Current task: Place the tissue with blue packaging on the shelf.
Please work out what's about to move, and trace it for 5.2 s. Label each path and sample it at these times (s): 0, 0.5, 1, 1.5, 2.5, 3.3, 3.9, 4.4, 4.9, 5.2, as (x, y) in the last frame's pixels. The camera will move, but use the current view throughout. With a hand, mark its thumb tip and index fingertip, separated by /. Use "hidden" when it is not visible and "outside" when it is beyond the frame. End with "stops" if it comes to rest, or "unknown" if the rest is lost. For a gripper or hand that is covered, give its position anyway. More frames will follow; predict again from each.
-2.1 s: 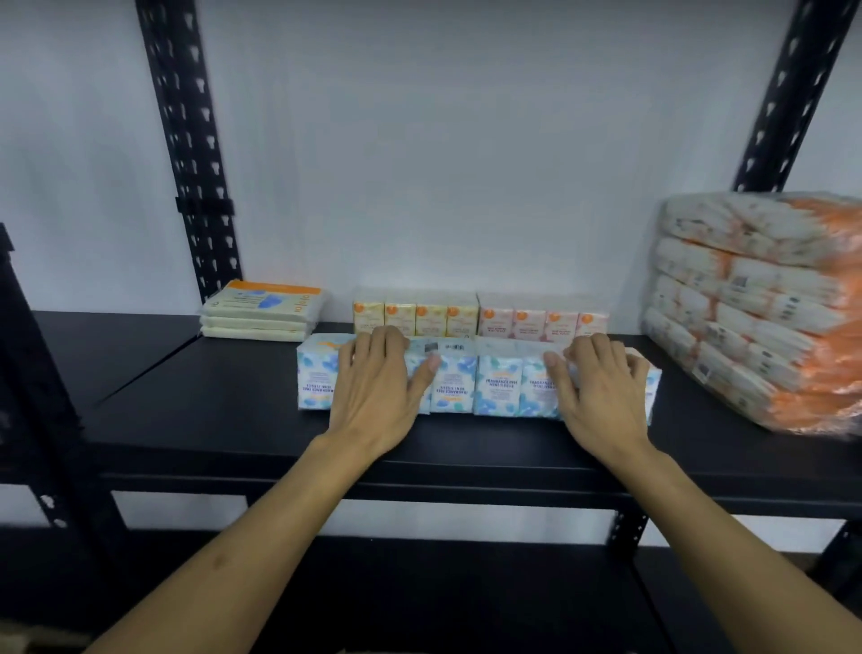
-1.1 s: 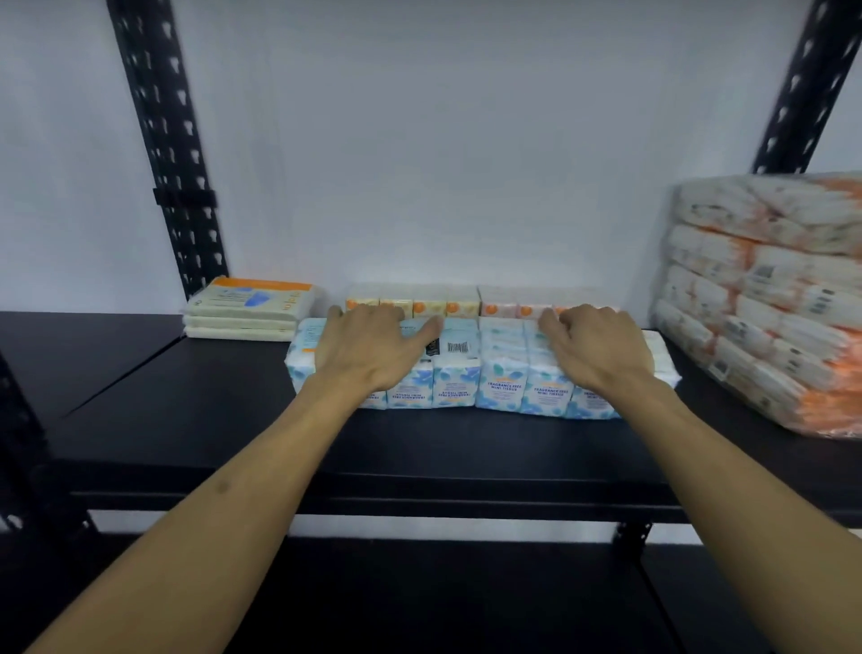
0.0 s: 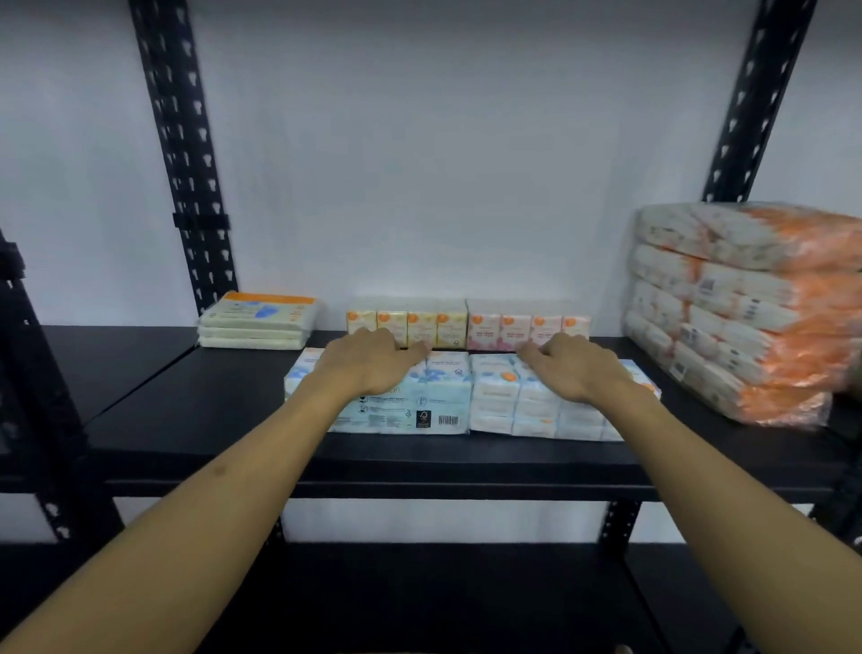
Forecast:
blue tissue multipack: (379, 394) (384, 379) (383, 382) (381, 381) (381, 381) (404, 345) (406, 339) (406, 347) stops
blue tissue multipack: (563, 398) (558, 387) (558, 384) (524, 337) (552, 380) (540, 350) (539, 341) (540, 348) stops
left hand: (431, 342)/(393, 372) (418, 355)/(389, 362) (421, 372)/(405, 352) (418, 374)/(400, 355) (429, 381)/(403, 352) (452, 365)/(424, 316) (455, 359)/(427, 313) (442, 395)/(407, 335) (451, 499)/(412, 446) outside/(432, 590)
right hand: (520, 343)/(546, 375) (539, 355)/(552, 366) (498, 403)/(498, 338) (516, 287)/(548, 262) (599, 371)/(636, 352) (525, 365)/(533, 320) (521, 360)/(535, 310) (510, 399)/(526, 369) (513, 497)/(530, 456) (483, 646)/(505, 592)

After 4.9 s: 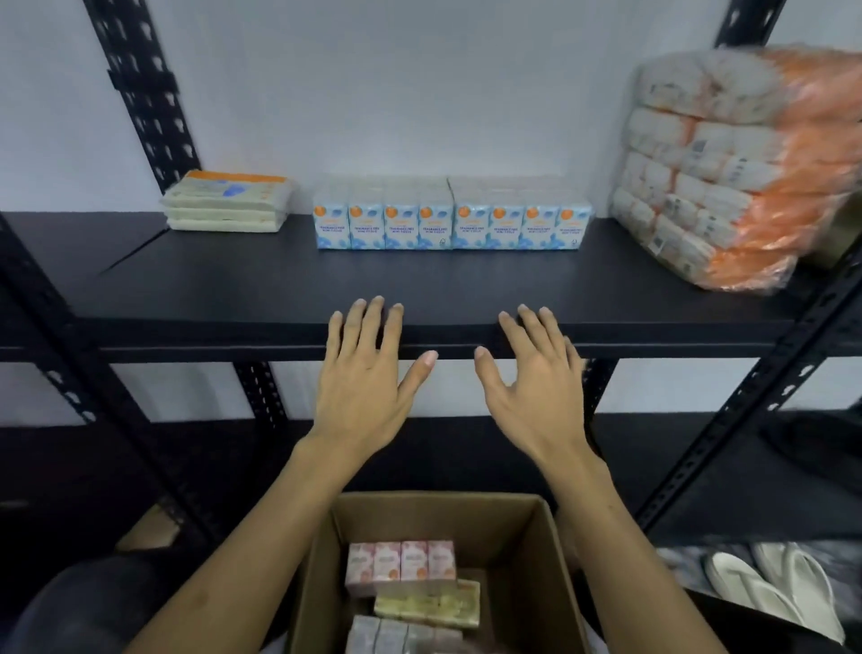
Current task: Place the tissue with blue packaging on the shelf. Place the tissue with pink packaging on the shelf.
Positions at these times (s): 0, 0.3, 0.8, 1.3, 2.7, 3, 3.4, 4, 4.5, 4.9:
pink tissue multipack: (400, 565) (400, 565) (400, 565) (400, 533) (401, 583) (405, 588) (403, 585) (398, 598) (392, 603) (389, 598)
pink tissue multipack: hidden outside outside outside outside outside outside outside outside (481, 624)
left hand: (427, 352)/(391, 310) (433, 480)/(413, 431) (404, 632)/(385, 612) (404, 576)/(389, 539) (401, 639)/(383, 597) (415, 628)/(394, 616) (402, 624)/(391, 621) (395, 626)/(387, 615) (393, 602)/(386, 583) (399, 595)/(385, 576)
right hand: (483, 349)/(502, 316) (455, 468)/(476, 432) outside (455, 643)/(454, 631) outside/(461, 647) (438, 638)/(454, 635) (455, 651)/outside outside/(462, 653) outside/(467, 618) (467, 614)/(480, 584)

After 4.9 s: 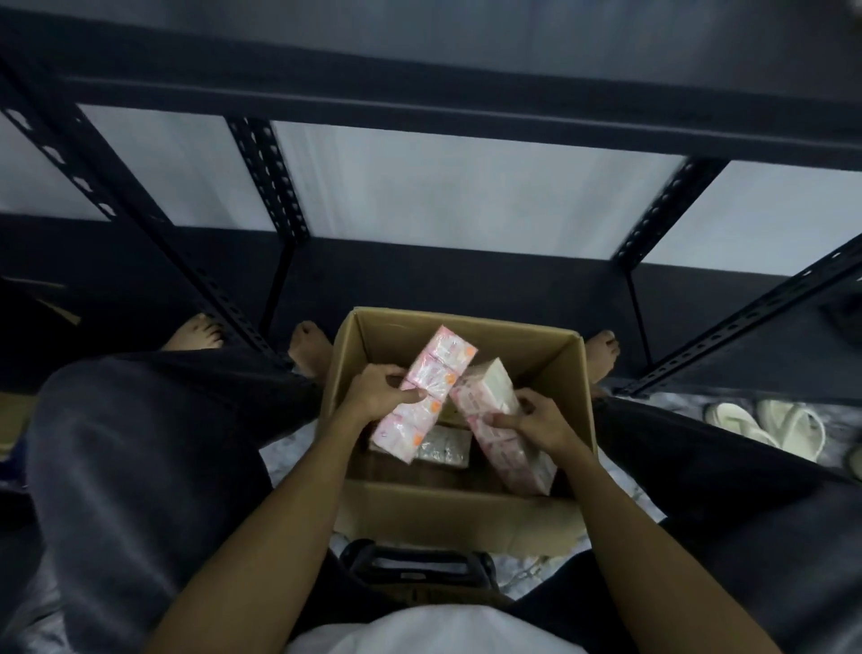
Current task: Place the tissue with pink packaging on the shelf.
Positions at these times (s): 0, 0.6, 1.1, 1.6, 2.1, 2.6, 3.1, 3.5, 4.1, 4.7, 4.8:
pink tissue multipack: (423, 394) (407, 412) (411, 357) outside outside outside stops
pink tissue multipack: (504, 427) (489, 422) (530, 373) outside outside outside outside outside outside outside outside
left hand: (424, 398)/(411, 382) (423, 416)/(401, 390) (441, 374)/(423, 312) outside outside outside outside outside outside outside outside
right hand: (487, 419)/(501, 398) (476, 404)/(492, 400) (547, 332)/(531, 339) outside outside outside outside outside outside outside outside

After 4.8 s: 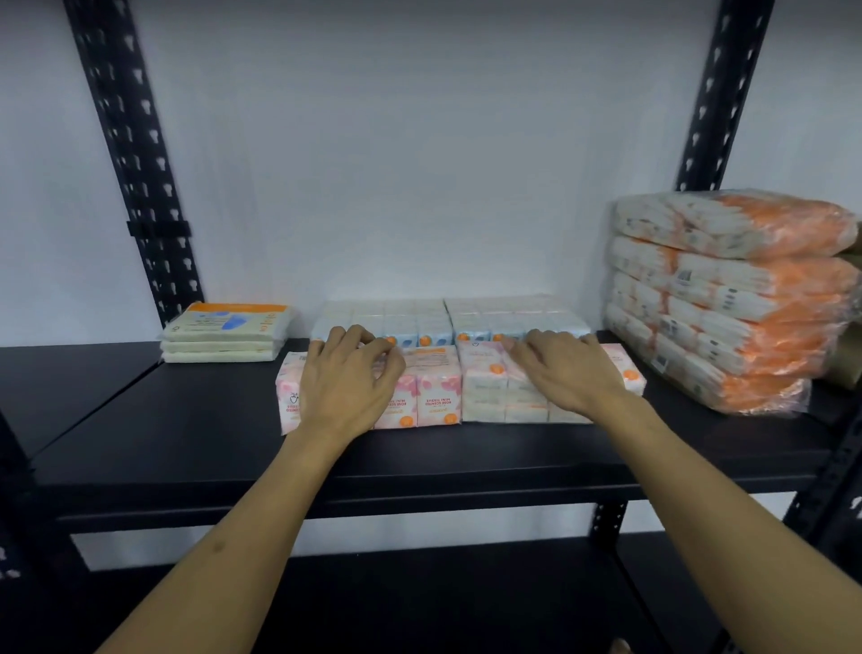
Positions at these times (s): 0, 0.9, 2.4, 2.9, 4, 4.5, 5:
pink tissue multipack: (369, 390) (388, 339) (368, 377) (371, 395) (381, 372) (381, 371) (378, 379)
pink tissue multipack: (551, 383) (560, 387) (566, 367) (567, 394) (540, 366) (540, 364) (542, 371)
left hand: (391, 349)/(386, 350) (400, 301)/(374, 332) (353, 377)/(276, 360) (375, 389)/(307, 322) (430, 386)/(401, 330) (431, 388)/(399, 331) (426, 437)/(406, 398)
right hand: (513, 338)/(531, 367) (509, 413)/(517, 343) (600, 332)/(635, 319) (596, 379)/(641, 314) (502, 385)/(514, 334) (500, 385)/(518, 333) (517, 445)/(513, 423)

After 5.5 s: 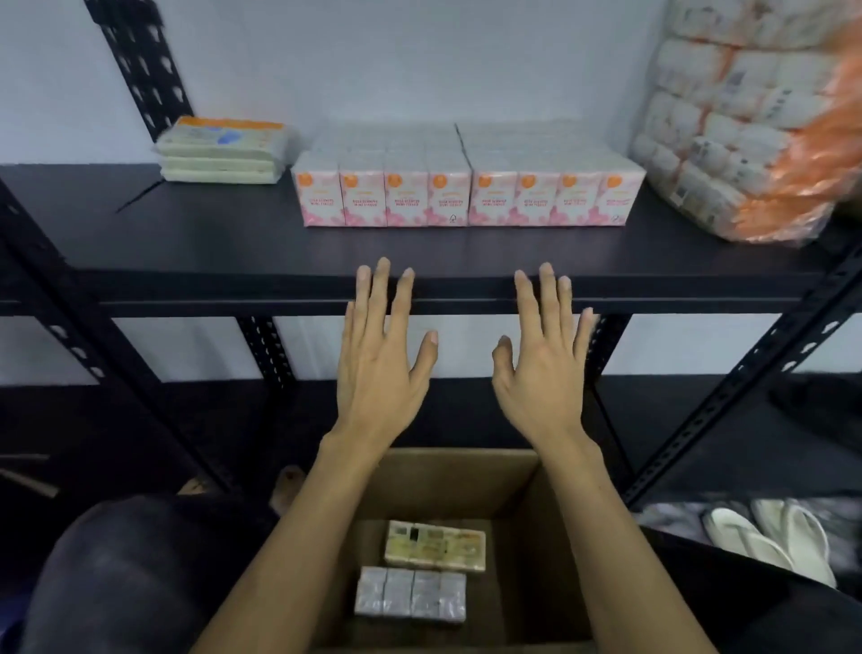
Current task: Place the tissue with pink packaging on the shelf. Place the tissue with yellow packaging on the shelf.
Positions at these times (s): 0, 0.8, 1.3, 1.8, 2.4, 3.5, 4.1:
yellow tissue multipack: (411, 595) (412, 582) (416, 586) (422, 617) (420, 596) (409, 577) (406, 575)
yellow tissue multipack: (435, 546) (435, 546) (433, 535) (430, 551) (480, 566) stops
left hand: (429, 330)/(404, 277) (401, 605)/(385, 582) (391, 600)/(375, 551) (402, 597)/(392, 589) (392, 587)/(388, 566) (398, 590)/(387, 571) (416, 599)/(382, 555)
right hand: (507, 340)/(525, 278) (447, 607)/(458, 597) (462, 576)/(470, 545) (462, 572)/(464, 549) (495, 599)/(505, 568) (482, 596)/(504, 569) (481, 597)/(498, 573)

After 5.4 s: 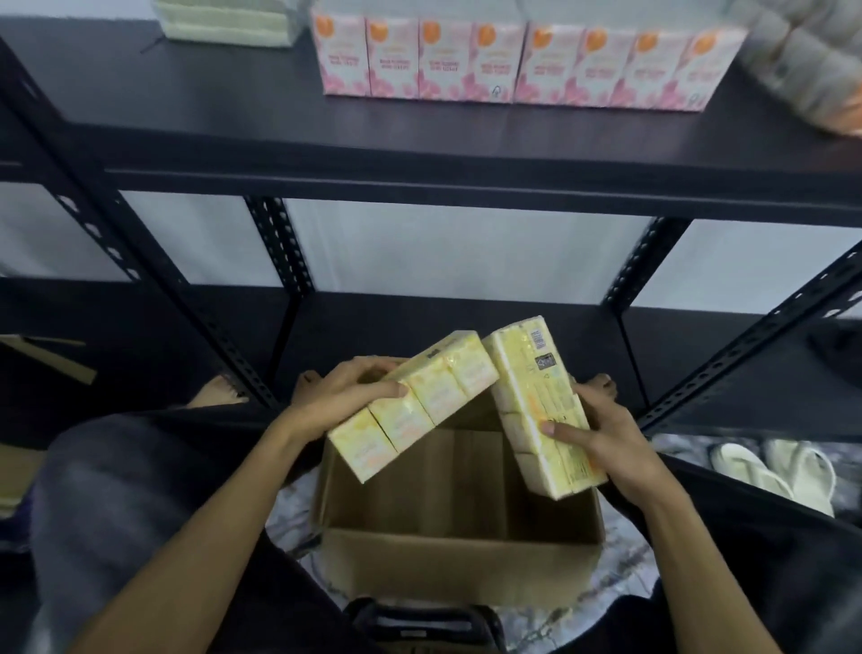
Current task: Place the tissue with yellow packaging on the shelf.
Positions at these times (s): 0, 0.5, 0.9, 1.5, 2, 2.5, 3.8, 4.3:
yellow tissue multipack: (411, 405) (437, 384) (421, 262) (388, 65) (410, 68) (419, 77) (419, 60) (412, 75)
yellow tissue multipack: (544, 407) (513, 382) (565, 272) (638, 90) (642, 80) (652, 89) (668, 72) (663, 90)
left hand: (412, 394)/(410, 374) (433, 396)/(415, 353) (407, 255)/(364, 150) outside/(255, 50) (425, 34)/outside (489, 32)/(452, 7) (497, 10)/(451, 24) outside
right hand: (544, 429)/(547, 387) (514, 405)/(522, 369) (578, 283)/(580, 216) (659, 128)/(649, 43) outside/(663, 16) (658, 12)/(653, 51) (667, 0)/(675, 50) (618, 2)/(635, 1)

